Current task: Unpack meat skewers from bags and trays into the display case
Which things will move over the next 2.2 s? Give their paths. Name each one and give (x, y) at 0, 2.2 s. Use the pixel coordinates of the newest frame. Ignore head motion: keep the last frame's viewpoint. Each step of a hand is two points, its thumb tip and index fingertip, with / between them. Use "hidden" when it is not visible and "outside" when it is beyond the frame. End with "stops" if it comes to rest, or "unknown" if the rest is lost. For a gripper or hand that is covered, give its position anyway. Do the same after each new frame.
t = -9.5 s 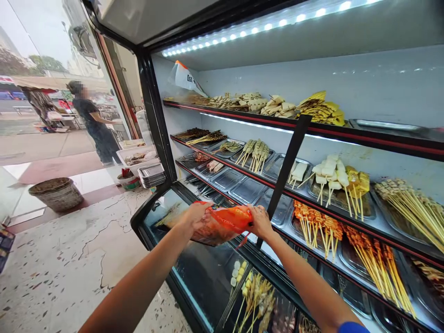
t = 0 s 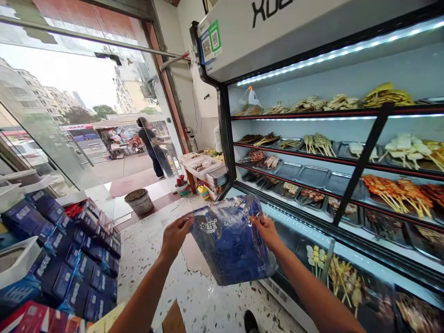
blue plastic bag: (230, 242) (192, 177)
left hand: (190, 219)/(188, 217) (195, 172)/(196, 175)
right hand: (250, 220)/(251, 227) (197, 177)/(196, 179)

